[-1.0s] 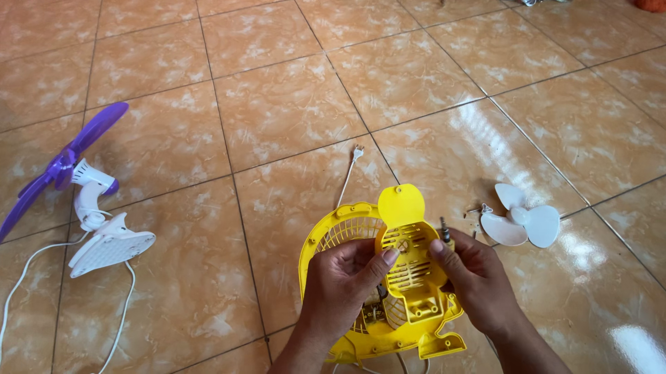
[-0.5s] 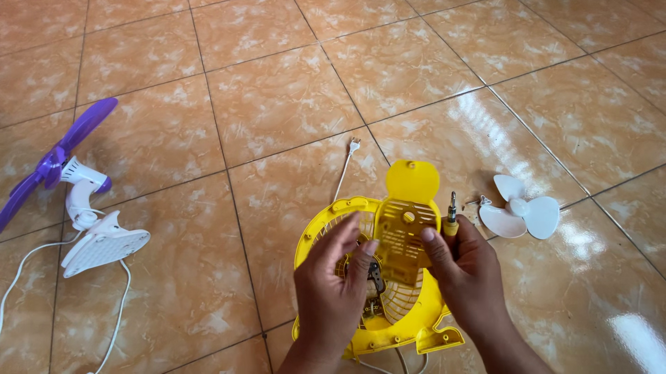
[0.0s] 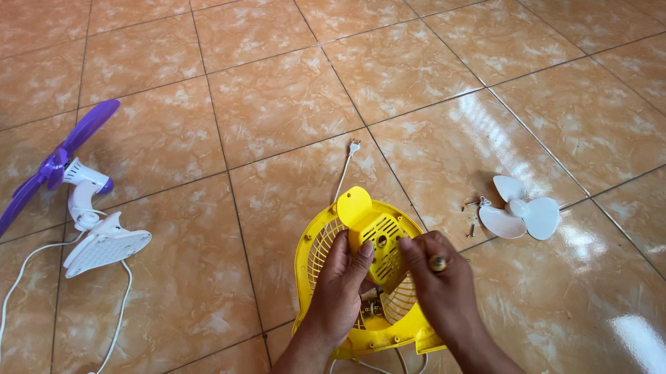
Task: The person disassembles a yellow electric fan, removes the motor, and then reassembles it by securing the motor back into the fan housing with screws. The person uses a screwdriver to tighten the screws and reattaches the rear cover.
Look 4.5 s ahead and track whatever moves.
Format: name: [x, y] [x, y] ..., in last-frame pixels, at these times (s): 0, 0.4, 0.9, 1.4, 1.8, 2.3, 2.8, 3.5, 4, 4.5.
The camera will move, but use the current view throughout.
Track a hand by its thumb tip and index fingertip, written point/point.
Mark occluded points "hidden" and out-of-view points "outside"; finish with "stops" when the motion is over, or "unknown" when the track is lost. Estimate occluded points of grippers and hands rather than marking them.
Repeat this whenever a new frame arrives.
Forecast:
yellow slotted motor cover: [379, 241] [374, 244] [374, 239] [371, 230] [369, 230] [359, 247] [349, 240] [343, 234] [365, 231] [362, 260]
yellow-handled screwdriver: [438, 264] [466, 234] [469, 238] [411, 320] [407, 326] [495, 259] [434, 258] [376, 291] [414, 244] [393, 257]
left hand: [367, 246]/[376, 233] [346, 235]/[367, 223] [350, 231]/[362, 215] [368, 263]/[373, 239] [369, 266]/[363, 218] [323, 235]/[362, 219] [308, 225]/[363, 222] [337, 233]/[334, 221] [355, 242]/[340, 220] [351, 264]/[341, 249]
right hand: [402, 242]/[407, 260] [420, 247]/[445, 262] [413, 257]/[442, 262] [385, 288]/[398, 287] [384, 286]/[402, 292] [458, 226]/[442, 250] [393, 258]/[379, 234] [373, 298]/[369, 242] [394, 247]/[387, 245] [379, 265]/[387, 242]

